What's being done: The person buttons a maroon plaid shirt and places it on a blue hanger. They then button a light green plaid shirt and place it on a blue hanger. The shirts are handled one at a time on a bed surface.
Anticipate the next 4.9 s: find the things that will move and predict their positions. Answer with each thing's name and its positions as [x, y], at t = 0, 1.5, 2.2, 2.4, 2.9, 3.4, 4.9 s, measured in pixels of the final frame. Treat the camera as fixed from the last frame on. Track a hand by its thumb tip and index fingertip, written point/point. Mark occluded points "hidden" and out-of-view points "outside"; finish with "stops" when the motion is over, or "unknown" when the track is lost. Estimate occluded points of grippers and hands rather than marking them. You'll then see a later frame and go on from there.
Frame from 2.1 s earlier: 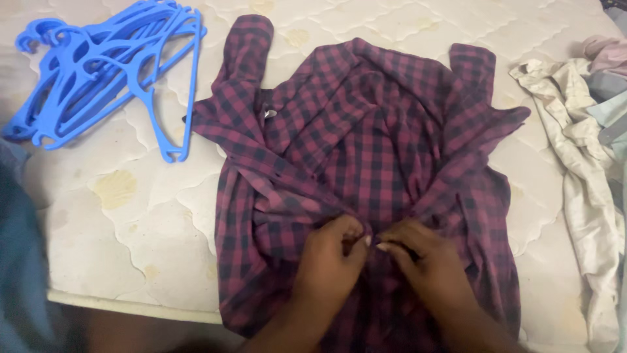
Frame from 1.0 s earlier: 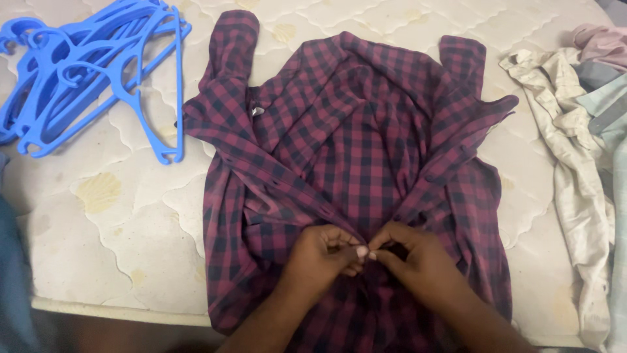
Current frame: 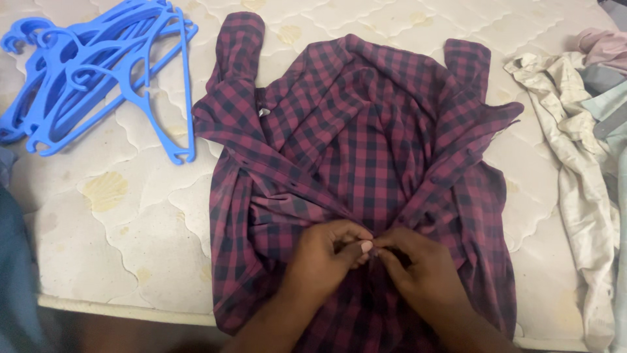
left hand: [371, 241]/[374, 238] [364, 263]/[355, 246] [361, 249]/[355, 242] [363, 253]/[356, 247] [358, 242]/[358, 240] [358, 245]/[355, 243] [362, 252]/[359, 248]
right hand: [380, 251]/[376, 243] [373, 248]/[377, 228] [379, 245]/[378, 234] [373, 249]/[372, 241] [367, 258]/[367, 245] [374, 247]/[371, 244] [373, 257]/[353, 234]

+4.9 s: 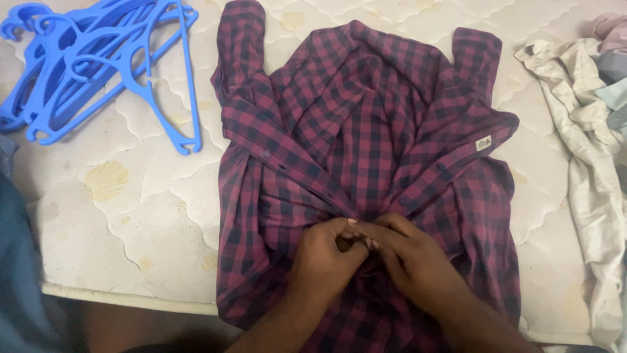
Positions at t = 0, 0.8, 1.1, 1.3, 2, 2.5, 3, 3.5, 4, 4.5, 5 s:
left hand: [366, 243]/[363, 239] [369, 243]/[373, 232] [365, 235]/[367, 237] [369, 233]/[371, 232] [369, 233]/[376, 241] [374, 253]/[368, 253] [388, 261]/[363, 275] [389, 251]/[366, 264] [378, 246]/[354, 250] [368, 237]/[366, 237] [364, 242]/[361, 242]
right hand: [377, 248]/[357, 224] [372, 248]/[369, 226] [376, 243]/[375, 229] [381, 241]/[377, 232] [386, 237]/[382, 227] [395, 221]/[401, 213] [394, 254]/[393, 234] [389, 242]/[391, 229] [381, 249]/[383, 239] [376, 250]/[378, 232] [381, 244]/[384, 233]

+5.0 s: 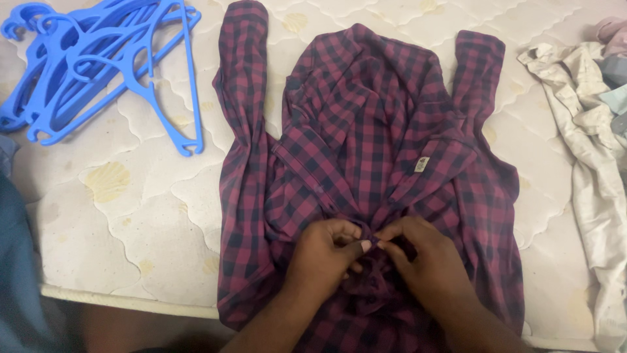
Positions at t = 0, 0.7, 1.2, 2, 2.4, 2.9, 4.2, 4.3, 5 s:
left hand: [367, 243]/[364, 243] [369, 240]/[373, 239] [377, 248]/[370, 249] [367, 242]/[369, 247] [377, 243]/[375, 234] [371, 231]/[356, 234] [361, 239]/[357, 246] [362, 238]/[360, 243] [369, 236]/[364, 236]
right hand: [384, 246]/[387, 235] [388, 247]/[392, 235] [382, 254]/[368, 238] [382, 249]/[376, 239] [384, 247]/[384, 237] [373, 265]/[369, 256] [380, 251]/[381, 240] [379, 250]/[378, 237] [380, 247]/[378, 236]

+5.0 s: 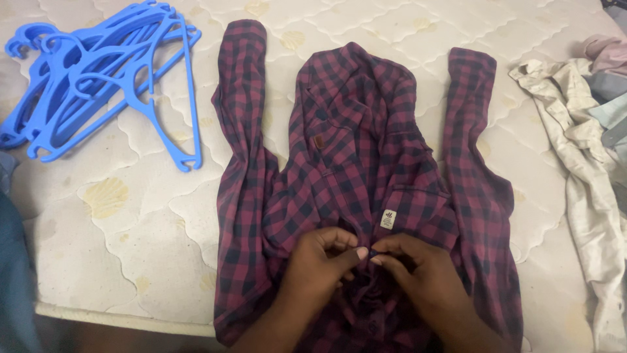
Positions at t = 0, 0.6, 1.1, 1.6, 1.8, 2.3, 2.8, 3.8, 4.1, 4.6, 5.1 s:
left hand: [366, 250]/[361, 250] [363, 253]/[366, 253] [370, 262]/[368, 261] [365, 254]/[366, 261] [366, 255]/[366, 263] [370, 260]/[366, 260] [357, 250]/[355, 255] [370, 263]/[372, 255] [367, 261]/[369, 255] [346, 250]/[352, 250] [351, 240]/[355, 222]
right hand: [377, 261]/[376, 249] [378, 263]/[377, 252] [376, 269]/[371, 247] [376, 267]/[381, 250] [374, 268]/[367, 233] [390, 251]/[381, 238] [385, 255]/[387, 234] [380, 264]/[381, 240] [377, 268]/[375, 243] [368, 272]/[363, 234] [369, 282]/[384, 231]

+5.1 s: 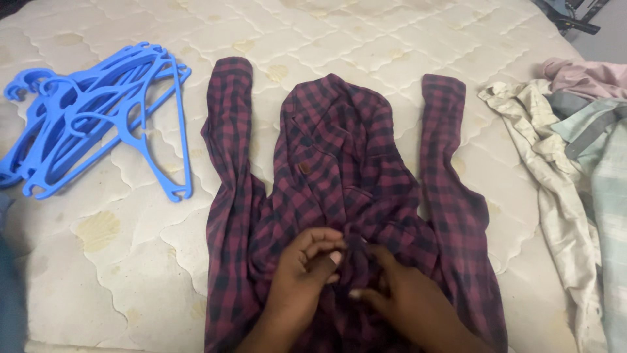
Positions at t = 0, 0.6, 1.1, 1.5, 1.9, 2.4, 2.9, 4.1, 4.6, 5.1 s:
maroon plaid shirt: [348, 229] [345, 231] [347, 229] [346, 220] [346, 201] [346, 202] [346, 194] [346, 206] [349, 204] [195, 216]
blue plastic hanger: hidden hidden hidden outside [358, 319] [359, 314] [355, 303] [336, 328] [328, 298] outside
left hand: [335, 257]/[338, 239] [280, 242]/[236, 200] [258, 219]/[248, 225] [249, 213]/[211, 185] [227, 201]/[211, 183] [267, 227]/[217, 184] outside/[325, 348] [293, 318]/[296, 317] [306, 299]/[303, 305] outside
right hand: [355, 297]/[368, 246] [426, 236]/[454, 184] [423, 226]/[416, 219] [441, 238]/[473, 196] [502, 198]/[495, 190] [463, 225]/[490, 184] [392, 308]/[395, 263] outside/[372, 316] [406, 338]/[404, 309] outside/[447, 315]

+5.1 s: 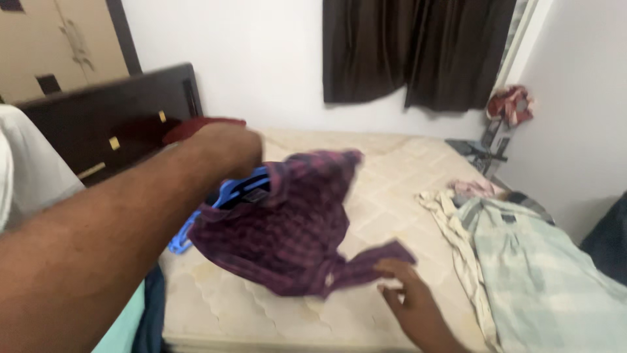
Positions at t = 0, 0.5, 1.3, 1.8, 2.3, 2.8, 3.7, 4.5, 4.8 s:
maroon plaid shirt: [289, 226] [341, 218] [356, 181] [356, 186] [355, 201] [344, 213] [245, 154] outside outside
blue plastic hanger: [238, 186] [306, 118] outside outside [387, 3] [377, 34] outside hidden outside
left hand: [237, 167]/[240, 167] [306, 86]/[331, 81] [243, 29]/[247, 18] [215, 4]/outside [208, 89]/[212, 68] [176, 58]/[195, 80] [49, 0]/[64, 13] unknown
right hand: [378, 288]/[376, 265] [391, 144]/[408, 151] [523, 54]/[528, 69] [510, 82]/[506, 101] [512, 79]/[523, 74] [496, 101]/[494, 112] [401, 69]/[404, 77] outside outside

